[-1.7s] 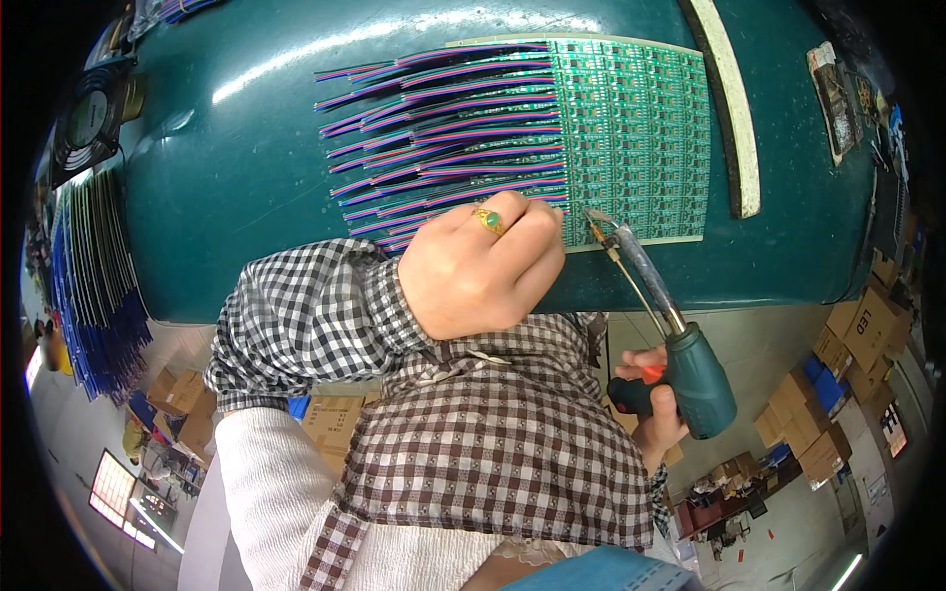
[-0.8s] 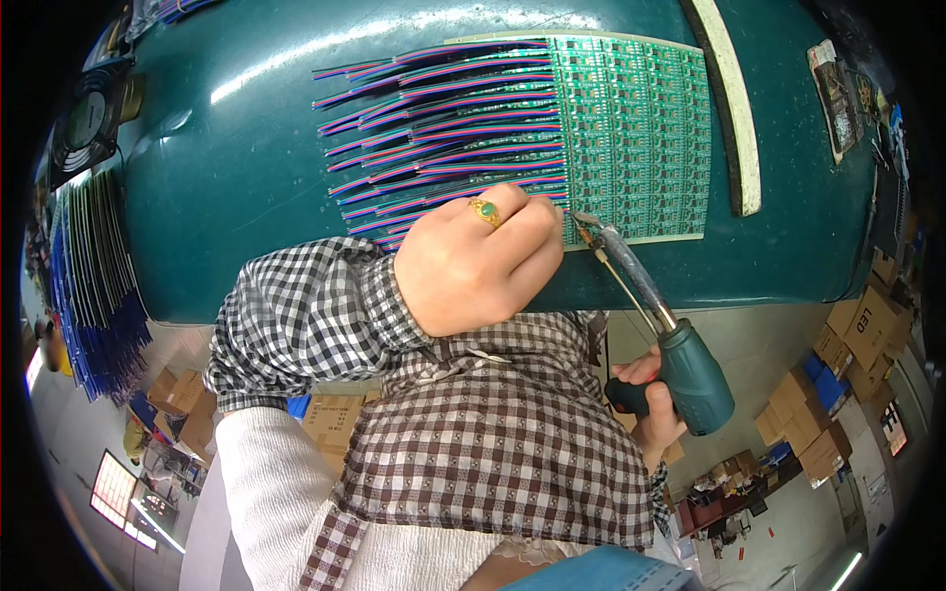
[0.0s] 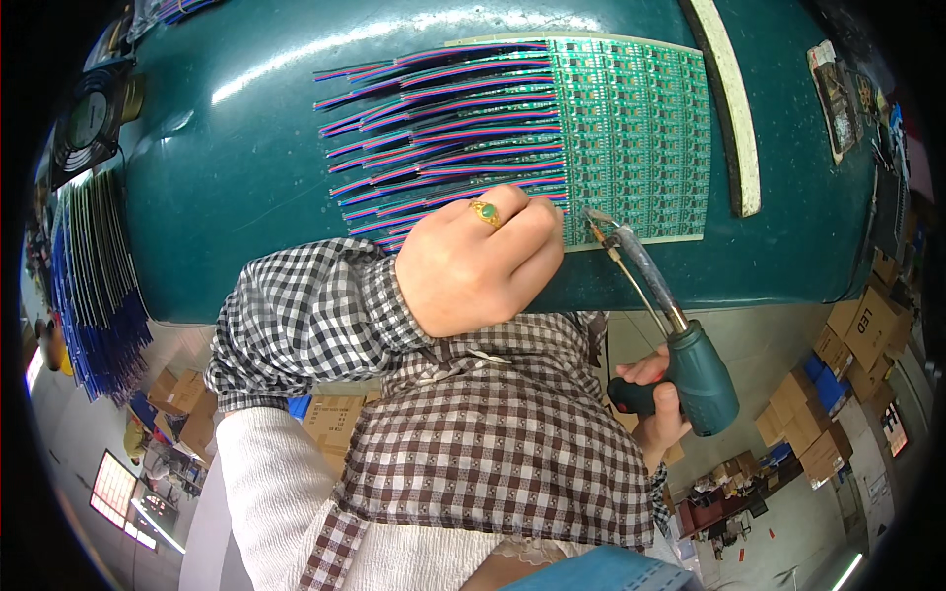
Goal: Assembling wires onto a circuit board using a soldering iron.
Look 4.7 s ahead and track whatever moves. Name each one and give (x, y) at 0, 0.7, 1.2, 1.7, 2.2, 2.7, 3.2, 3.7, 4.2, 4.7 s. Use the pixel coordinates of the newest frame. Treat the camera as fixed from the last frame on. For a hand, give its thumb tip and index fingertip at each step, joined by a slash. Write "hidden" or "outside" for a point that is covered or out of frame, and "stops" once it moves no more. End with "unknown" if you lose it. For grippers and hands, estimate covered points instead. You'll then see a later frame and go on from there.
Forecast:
short multicolored ribbon wire: hidden outside outside (574, 162) (560, 226) hidden hidden hidden hidden hidden
left hand: (517, 254)/(547, 219) outside outside (524, 173)/(553, 149) (525, 267)/(560, 233) (522, 263)/(558, 224) (523, 261)/(554, 229) stops
right hand: (663, 387)/(662, 338) (755, 336)/(730, 295) (749, 338)/(726, 299) (743, 353)/(718, 314) (731, 372)/(709, 329) (696, 388)/(686, 336) (684, 390)/(674, 344) (655, 389)/(655, 345) (646, 387)/(653, 338) (640, 388)/(650, 338)

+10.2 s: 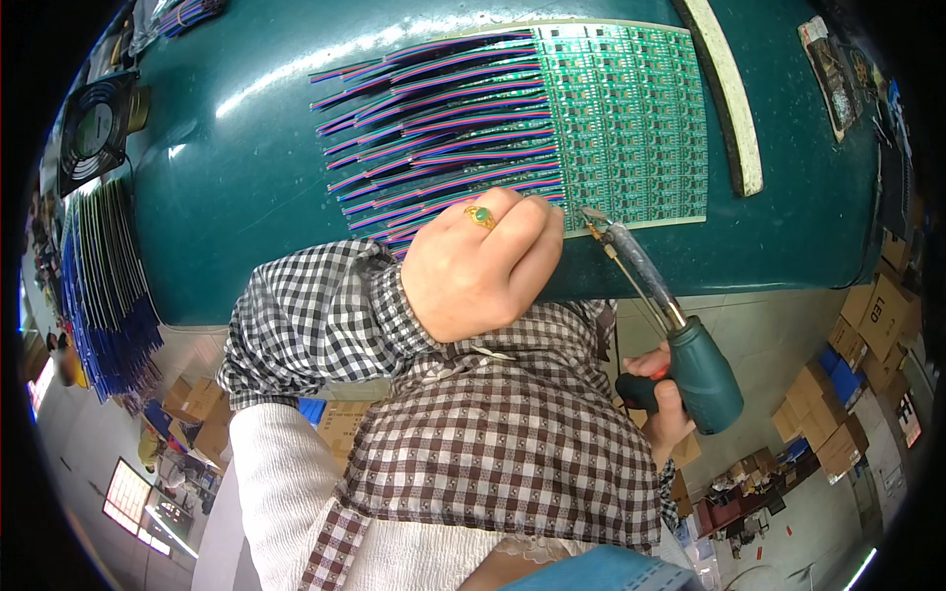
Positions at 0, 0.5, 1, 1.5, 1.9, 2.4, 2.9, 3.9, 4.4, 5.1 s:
short multicolored ribbon wire: hidden hidden hidden hidden hidden hidden hidden hidden outside (546, 219)
left hand: (521, 252)/(552, 211) (522, 253)/(552, 212) (521, 248)/(552, 213) (523, 243)/(552, 213) (521, 246)/(549, 213) (523, 245)/(552, 213) (522, 258)/(558, 214) (448, 202)/(508, 170) outside (512, 265)/(545, 226)
right hand: (658, 385)/(663, 334) (655, 388)/(659, 336) (650, 385)/(658, 334) (648, 385)/(657, 334) (650, 386)/(657, 337) (660, 384)/(663, 335) (689, 381)/(688, 328) (738, 360)/(723, 315) (757, 353)/(740, 313) (737, 375)/(718, 323)

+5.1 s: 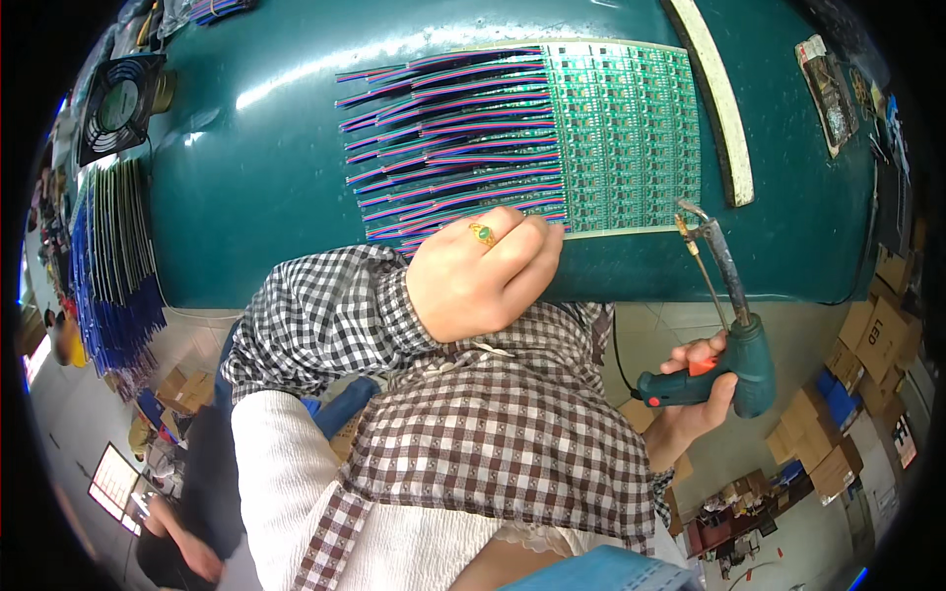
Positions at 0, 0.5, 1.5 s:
right hand: (733, 382)/(715, 332) (697, 392)/(686, 344) (644, 393)/(658, 344)

